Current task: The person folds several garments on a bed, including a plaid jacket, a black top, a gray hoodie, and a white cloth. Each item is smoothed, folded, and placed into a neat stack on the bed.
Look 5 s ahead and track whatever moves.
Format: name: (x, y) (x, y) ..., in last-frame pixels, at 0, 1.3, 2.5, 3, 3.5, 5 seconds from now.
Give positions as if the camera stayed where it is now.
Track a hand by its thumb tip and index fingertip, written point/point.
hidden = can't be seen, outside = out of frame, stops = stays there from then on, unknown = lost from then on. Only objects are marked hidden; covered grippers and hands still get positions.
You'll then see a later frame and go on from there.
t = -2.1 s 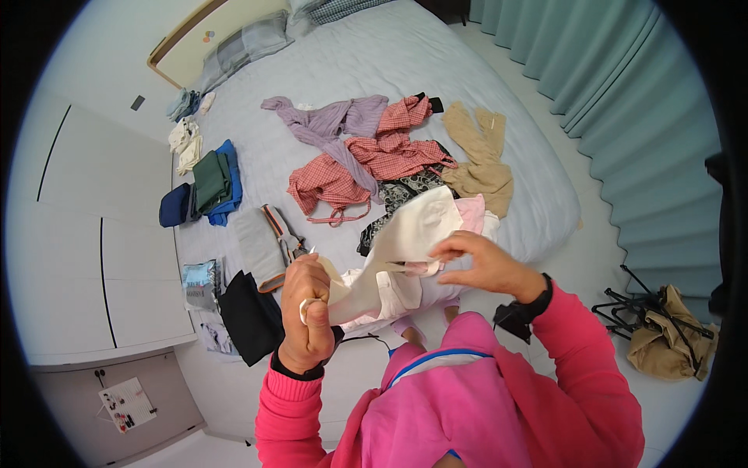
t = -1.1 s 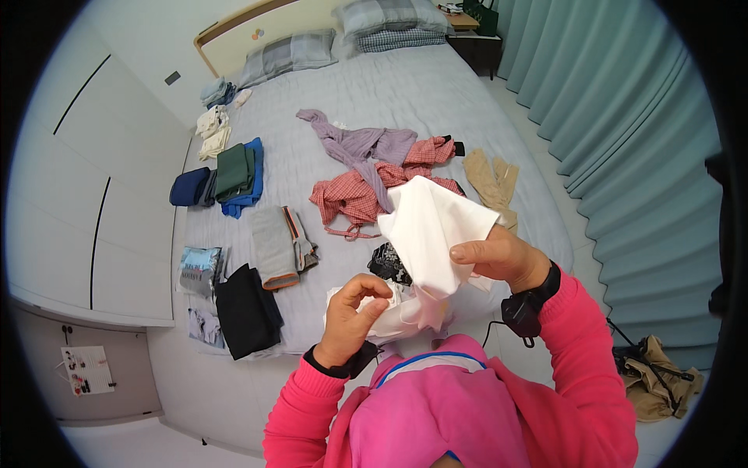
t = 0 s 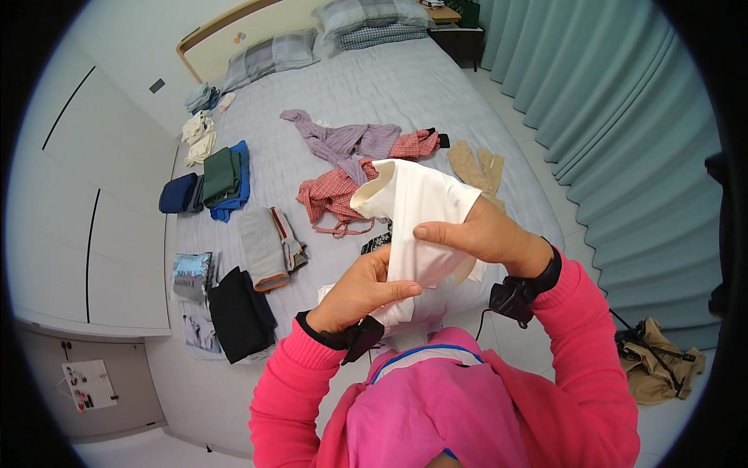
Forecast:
white padded bra: (418, 225) (418, 231) (441, 248) (425, 250) (419, 262) (439, 291)
left hand: (416, 282)/(418, 254) (376, 283)/(348, 250) (433, 291)/(432, 270) (347, 289)/(358, 279) (353, 303)/(361, 295) (397, 353)/(409, 322)
right hand: (422, 229)/(406, 183) (461, 162)/(431, 162) (493, 177)/(459, 177) (510, 186)/(488, 184) (514, 217)/(509, 212) (504, 293)/(495, 242)

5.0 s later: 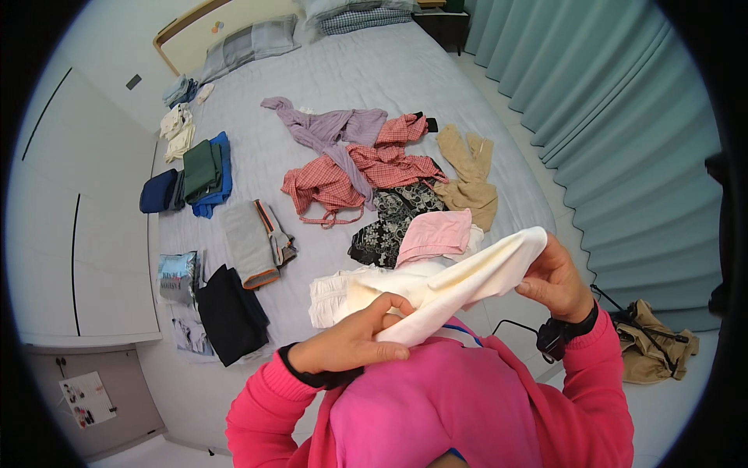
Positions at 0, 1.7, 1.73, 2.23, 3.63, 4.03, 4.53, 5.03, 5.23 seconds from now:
white padded bra: (450, 287) (403, 326) (404, 329) (388, 337) (485, 238) (459, 276) (460, 270) (481, 251) (439, 262)
left hand: (410, 355)/(418, 319) (330, 373)/(334, 369) (324, 381)/(327, 377) (325, 383)/(325, 383) (416, 303)/(424, 269) (437, 342)/(409, 273) (449, 313)/(430, 255) (377, 315)/(369, 305) (341, 299)/(338, 294)
right hand: (517, 286)/(506, 233) (419, 282)/(421, 238) (413, 279)/(413, 238) (427, 280)/(417, 273) (499, 240)/(487, 223) (488, 255)/(477, 238) (479, 267)/(465, 249) (534, 224)/(527, 206) (544, 218)/(535, 206)

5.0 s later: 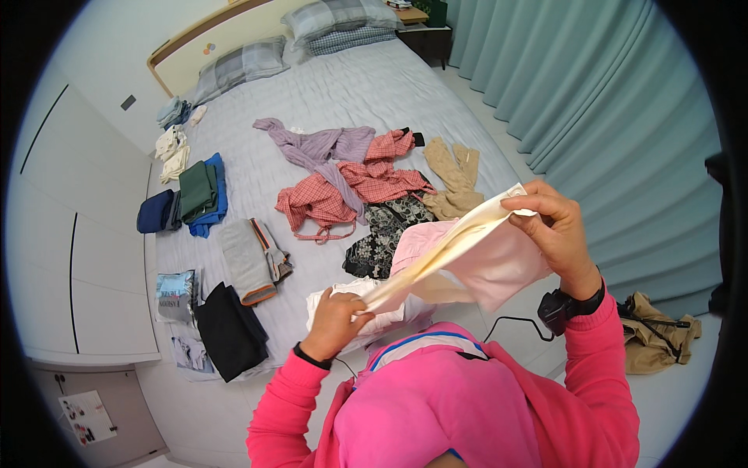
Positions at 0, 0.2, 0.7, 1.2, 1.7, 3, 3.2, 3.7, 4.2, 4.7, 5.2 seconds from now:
white padded bra: (467, 252) (427, 264) (407, 263) (409, 278) (376, 257) (406, 259) (413, 263) (431, 265) (419, 297) (412, 285) (361, 302)
left hand: (372, 322)/(364, 313) (336, 306)/(333, 301) (302, 283)/(297, 257) (321, 274)/(326, 268) (422, 267)/(421, 260) (374, 268)/(376, 254) (384, 271)/(387, 254) (384, 301)/(384, 281) (384, 320)/(392, 283) (385, 321)/(391, 295) (353, 294)/(379, 281)
right hand: (513, 220)/(504, 203) (525, 214)/(515, 204) (508, 230)/(502, 215) (482, 221)/(470, 224) (431, 247)/(416, 238) (450, 251)/(440, 214) (439, 275)/(431, 225) (466, 243)/(463, 230) (444, 267)/(439, 267) (441, 272)/(432, 251) (404, 314)/(377, 286)

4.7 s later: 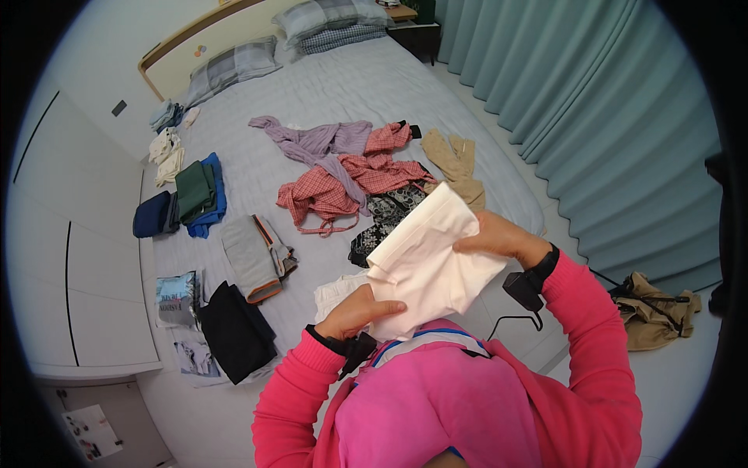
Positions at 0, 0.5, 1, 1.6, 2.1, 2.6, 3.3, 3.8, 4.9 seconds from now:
white padded bra: (430, 263) (383, 282) (401, 293) (465, 236) (512, 208) stops
pink underwear: (427, 224) (427, 224) (427, 224) (427, 224) (427, 224) (427, 224) (431, 223) (430, 212) (420, 270)
left hand: (405, 301)/(407, 277) (371, 276)/(395, 263) (380, 283)/(401, 268) (411, 255)/(434, 260) (420, 251)/(430, 256) (415, 266)/(422, 269) (436, 235)/(425, 218) (356, 258)/(351, 250) (353, 291)/(365, 289)
right hand: (456, 249)/(445, 231) (424, 292)/(399, 263) (422, 273)/(421, 223) (489, 232)/(475, 224) (525, 207)/(519, 207) (467, 244)/(467, 236) (437, 209)/(430, 209) (510, 164)/(498, 158) (468, 241)/(469, 251)

